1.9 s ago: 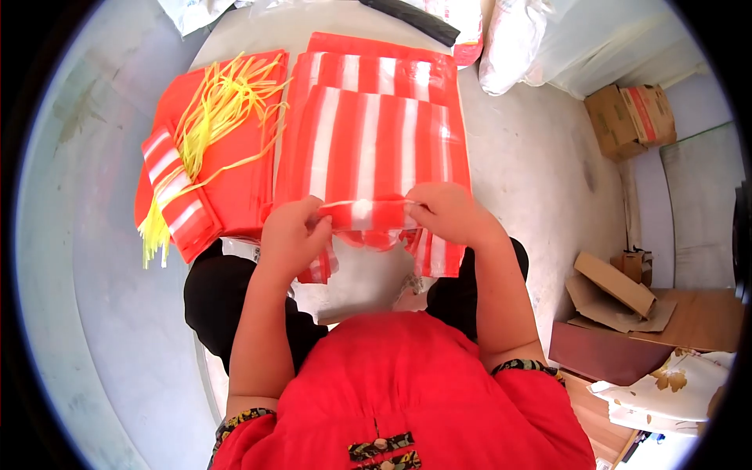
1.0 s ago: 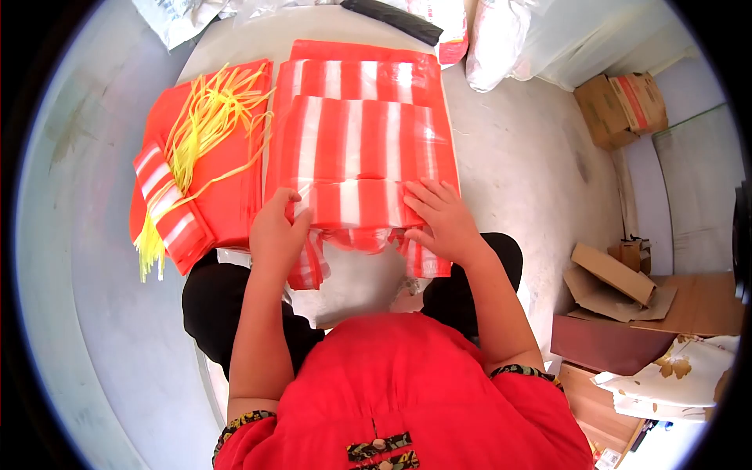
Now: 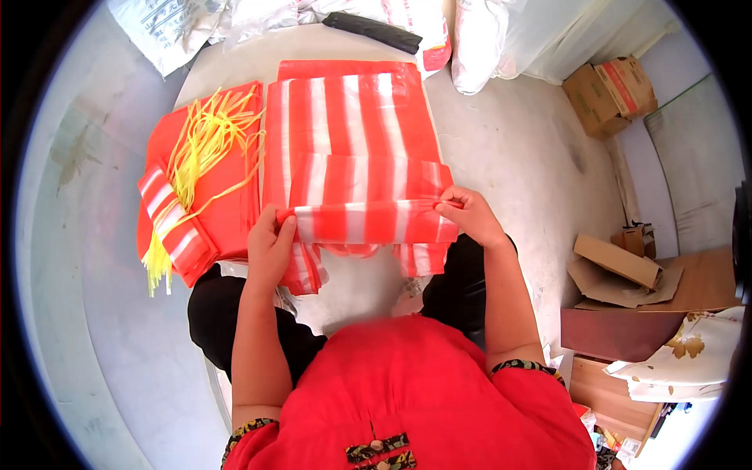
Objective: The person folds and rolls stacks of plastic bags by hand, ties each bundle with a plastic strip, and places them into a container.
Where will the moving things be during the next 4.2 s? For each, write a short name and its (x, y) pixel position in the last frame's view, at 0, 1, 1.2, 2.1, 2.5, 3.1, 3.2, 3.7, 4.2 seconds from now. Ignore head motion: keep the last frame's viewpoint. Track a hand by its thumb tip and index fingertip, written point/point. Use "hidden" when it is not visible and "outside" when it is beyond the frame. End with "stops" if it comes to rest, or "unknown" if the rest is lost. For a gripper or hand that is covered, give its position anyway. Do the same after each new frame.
red-and-white striped plastic bag bundle: (368, 202) (371, 199) (370, 198) (345, 208) (349, 191) (350, 177) (345, 160) (311, 199) (310, 200)
left hand: (292, 217)/(291, 216) (301, 193)/(286, 188) (311, 205)/(294, 178) (287, 218)/(281, 208) (319, 215)/(316, 182) (299, 223)/(297, 202) (300, 225)/(298, 210) (288, 237)/(279, 204) (290, 247)/(294, 220)
right hand: (438, 207)/(442, 210) (402, 237)/(392, 208) (404, 229)/(391, 202) (414, 202)/(417, 187) (377, 209)/(359, 182) (414, 150)/(398, 129) (410, 134)/(398, 108) (330, 229)/(318, 219) (327, 172)/(324, 159)

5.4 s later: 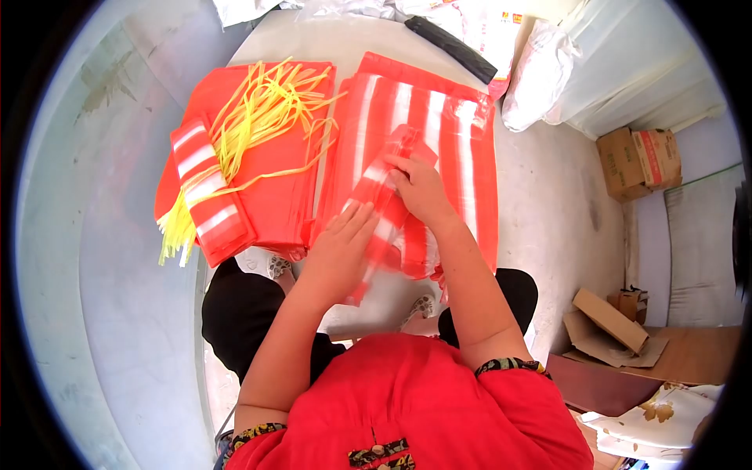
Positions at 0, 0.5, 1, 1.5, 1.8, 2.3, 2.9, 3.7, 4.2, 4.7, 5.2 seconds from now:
red-and-white striped plastic bag bundle: (378, 208) (380, 211) (372, 201) (372, 205) (372, 205) (379, 209) (401, 210) (393, 213) (370, 212) stops
yellow plastic tie strip: (288, 173) (288, 173) (288, 173) (288, 173) (288, 173) (291, 179) (330, 198) (316, 197) (325, 200) (414, 205) (354, 170)
left hand: (358, 250)/(374, 215) (359, 255)/(373, 222) (379, 276)/(387, 237) (310, 220)/(286, 190) (249, 194)/(253, 191) (276, 194)/(288, 172) (300, 213)/(341, 208) (356, 216)/(359, 196) (358, 222)/(347, 190) stops
right hand: (394, 173)/(389, 162) (402, 210)/(409, 175) (369, 207)/(395, 160) (368, 211)/(399, 156) (368, 208)/(397, 153) (385, 193)/(405, 170) (411, 191)/(419, 165) (391, 205)/(410, 166) (396, 198)/(403, 167) (428, 207)/(430, 215) (372, 200)/(362, 186)

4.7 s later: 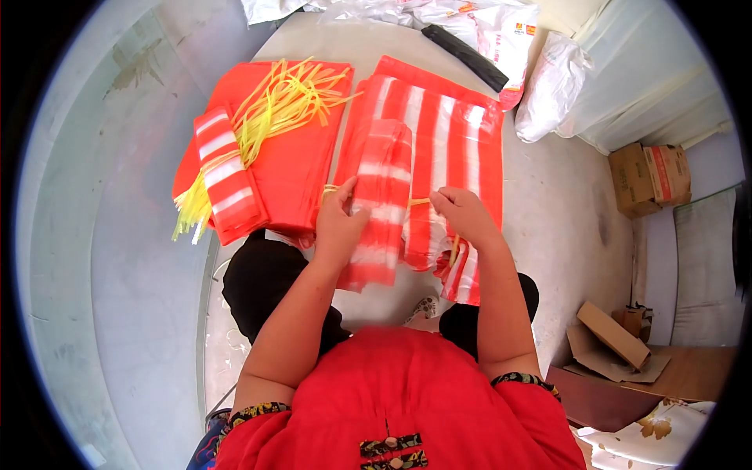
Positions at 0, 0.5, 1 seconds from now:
yellow plastic tie strip: (421, 201) (365, 163) (348, 170)
left hand: (366, 209)/(356, 181) (366, 211)/(356, 182) (371, 202)/(373, 182)
right hand: (433, 201)/(434, 209) (380, 188)/(372, 175) (368, 199)/(364, 188)

